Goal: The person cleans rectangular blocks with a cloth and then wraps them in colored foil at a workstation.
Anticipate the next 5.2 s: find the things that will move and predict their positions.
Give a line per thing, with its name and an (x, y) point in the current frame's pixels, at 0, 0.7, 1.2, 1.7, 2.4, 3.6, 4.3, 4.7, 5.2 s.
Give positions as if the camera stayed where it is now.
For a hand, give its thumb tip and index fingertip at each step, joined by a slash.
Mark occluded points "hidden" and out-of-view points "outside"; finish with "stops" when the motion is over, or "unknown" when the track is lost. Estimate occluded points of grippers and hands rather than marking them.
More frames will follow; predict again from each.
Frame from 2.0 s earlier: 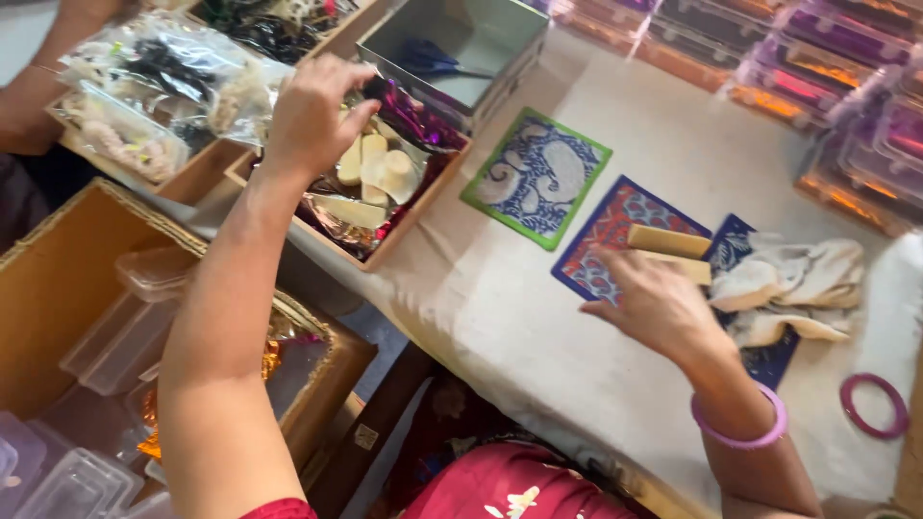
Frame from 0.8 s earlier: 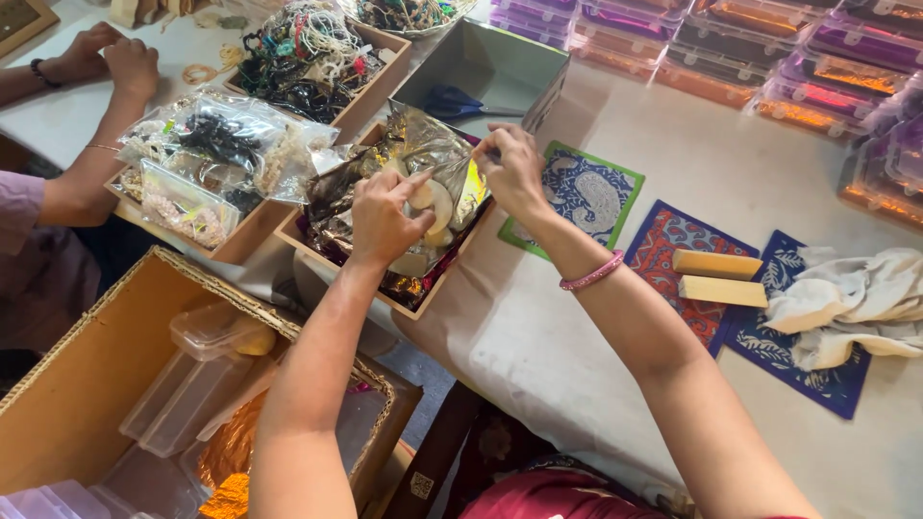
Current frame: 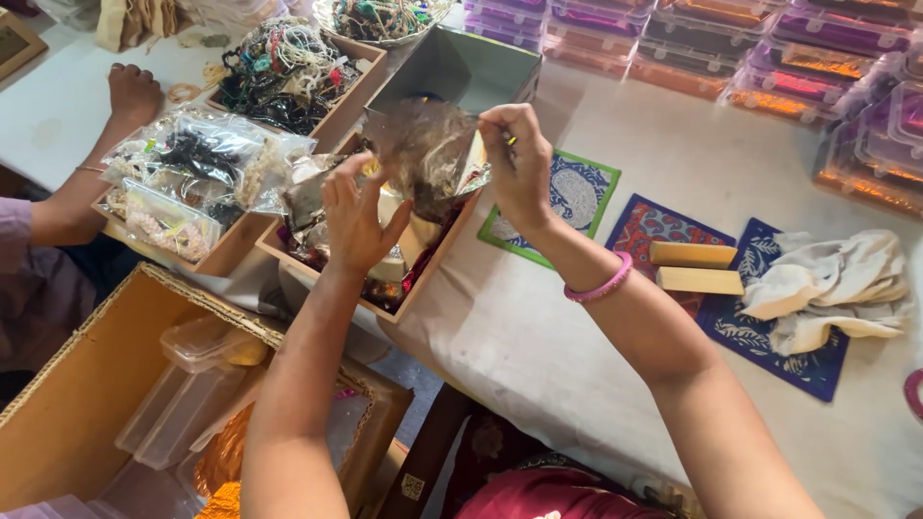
copper and silver foil sheet: (425, 151) (628, 212) (650, 206) (668, 221) (640, 231) (664, 210) (674, 209) (667, 211) (664, 214)
tan wooden block: (694, 255) (694, 255) (718, 256) (738, 255) (687, 199) (681, 263) (681, 259) (680, 262) (678, 268)
pale wooden block: (699, 281) (699, 281) (711, 271) (736, 282) (695, 213) (678, 276) (681, 274) (680, 276) (679, 282)
flat wooden piece with knob: (380, 206) (358, 219) stops
left hand: (409, 198)/(388, 166) (610, 213)/(612, 187) (640, 228)/(622, 179) (649, 250)/(649, 193) (640, 292)/(651, 201) (664, 322)/(672, 259) (650, 281)/(656, 266) stops
right hand: (483, 124)/(488, 121) (693, 237)/(701, 210) (711, 284)/(731, 254) (751, 275)/(769, 253) (682, 232)/(705, 188) (715, 286)/(716, 275) (686, 288)/(713, 274) (698, 263)/(691, 252) (696, 270)/(689, 263)

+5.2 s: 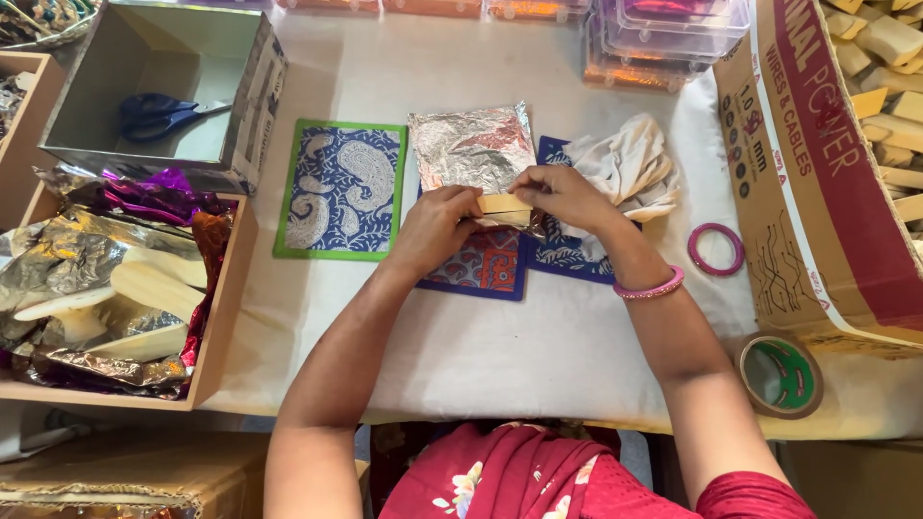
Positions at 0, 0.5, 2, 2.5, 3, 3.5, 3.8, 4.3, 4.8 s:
copper and silver foil sheet: (470, 154) (477, 170) (471, 150) (469, 162) (470, 157) (473, 174) (478, 186) stops
left hand: (477, 225)/(474, 213) (477, 200)/(468, 198) (472, 199)/(469, 190) (482, 234)/(474, 203) (475, 202)/(466, 188) (474, 197)/(464, 197) (466, 193)/(462, 193) (486, 209)/(473, 194) (488, 210)/(475, 198)
right hand: (518, 198)/(512, 192) (533, 217)/(533, 200) (488, 222)/(478, 190) (494, 229)/(480, 180) (491, 190)/(492, 182) (489, 212)/(486, 193) (491, 210)/(486, 196) (503, 171)/(523, 142) (498, 175)/(508, 160)

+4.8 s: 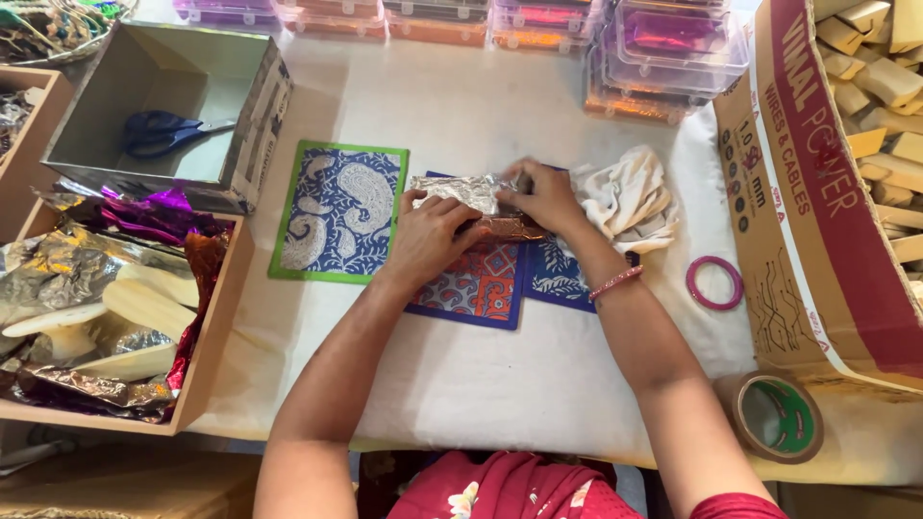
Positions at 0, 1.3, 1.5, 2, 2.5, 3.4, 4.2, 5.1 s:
copper and silver foil sheet: (483, 206) (489, 221) (494, 222) (474, 215) (486, 189) (487, 202) (623, 108) (649, 51)
left hand: (487, 231)/(475, 219) (497, 240)/(483, 186) (496, 240)/(488, 175) (487, 235)/(467, 169) (464, 207)/(445, 201) (471, 214)/(475, 195) (479, 210)/(483, 172) (478, 206)/(478, 173)
right hand: (499, 196)/(508, 181) (507, 220)/(501, 211) (500, 245)/(489, 214) (501, 232)/(492, 212) (520, 207)/(517, 176) (504, 214)/(498, 192) (643, 134)/(643, 93) (668, 82)/(669, 38)

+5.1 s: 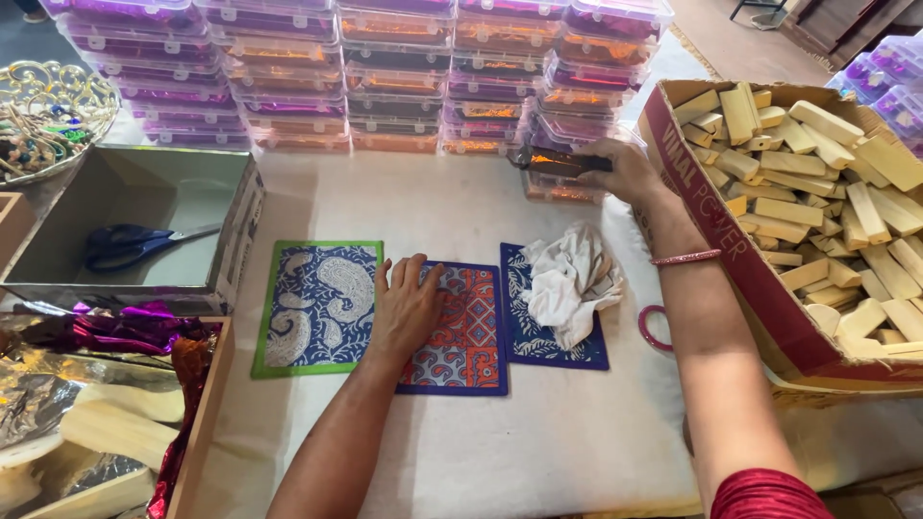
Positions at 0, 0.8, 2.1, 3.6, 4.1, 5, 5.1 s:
copper and silver foil sheet: (562, 161) (499, 234) (503, 212) (594, 144) (576, 136) (576, 145) (580, 149)
clear plastic lidded box: (574, 133) (574, 133) (574, 133) (595, 134) (586, 134) (578, 137) (578, 137)
left hand: (441, 295)/(438, 266) (498, 263)/(503, 246) (578, 151)/(562, 124) (593, 173)/(581, 132) (590, 171)/(581, 142) (586, 172)/(572, 139) (584, 169)/(571, 144)
right hand: (581, 183)/(575, 152) (508, 246)/(504, 222) (525, 240)/(527, 220) (620, 145)/(611, 136) (610, 134)/(601, 137) (591, 144)/(578, 142) (590, 146)/(578, 144)

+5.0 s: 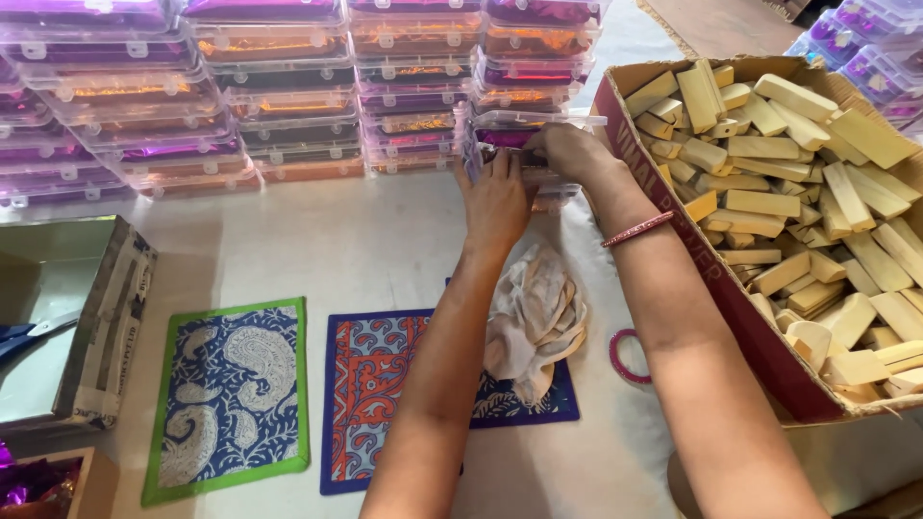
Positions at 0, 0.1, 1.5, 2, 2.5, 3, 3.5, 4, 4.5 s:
copper and silver foil sheet: (519, 157) (525, 161) hidden hidden hidden hidden (562, 185) stops
clear plastic lidded box: (524, 144) (523, 144) (527, 139) (535, 144) (530, 142) (546, 162) stops
left hand: (534, 188)/(513, 152) (532, 184)/(514, 156) (508, 196)/(512, 176) (504, 192)/(511, 159) (483, 191)/(495, 162) (512, 245)/(488, 188) (491, 274)/(475, 240) (491, 279)/(478, 246) (495, 279)/(480, 249)
right hand: (538, 151)/(524, 148) (537, 154)/(525, 151) (537, 171)/(543, 154) (549, 184)/(545, 153) (544, 202)/(534, 152) (708, 131)/(727, 117) (768, 296)/(761, 266) (760, 305)/(796, 260) (778, 276)/(829, 263)

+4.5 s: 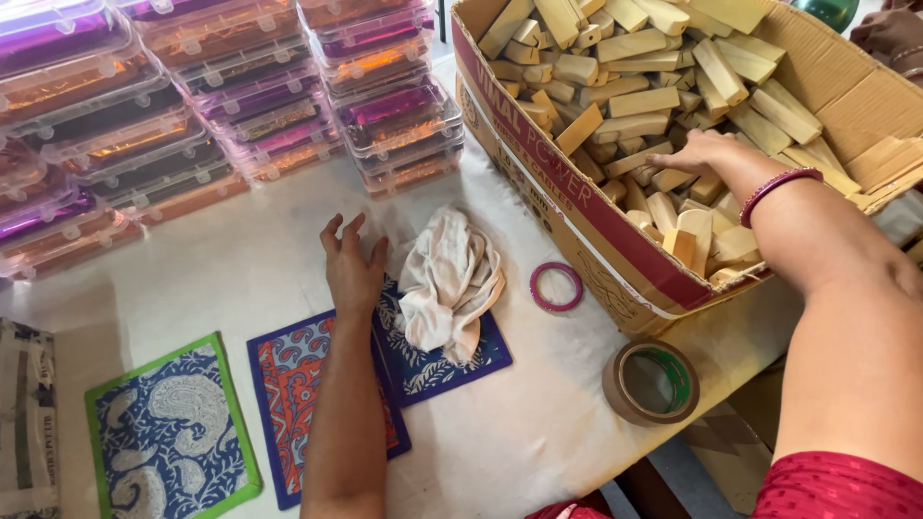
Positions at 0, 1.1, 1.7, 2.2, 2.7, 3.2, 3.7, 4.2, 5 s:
white cleaning cloth: (450, 283) (450, 283) (450, 283) (450, 283) (450, 283) (450, 283) (289, 336) (220, 361) (253, 337)
orange-tan wooden block: hidden hidden hidden hidden (609, 50) (219, 325) (260, 319) (264, 335) (269, 335)
cream wooden block: hidden hidden hidden hidden (585, 87) outside stops
left hand: (384, 240)/(360, 215) (385, 240)/(364, 216) (388, 242)/(368, 219) (386, 239)/(368, 216) (388, 234)/(360, 204) (258, 322)/(184, 307) (229, 314)/(227, 284) (222, 310)/(249, 284) (244, 317)/(255, 287)
right hand: (653, 160)/(695, 136) (719, 183)/(703, 172) (691, 173)/(682, 165) (692, 165)/(706, 171) (639, 96)/(635, 94) (296, 347)/(280, 298) (326, 314)/(313, 303) (262, 333)/(234, 326) (279, 312)/(246, 280)

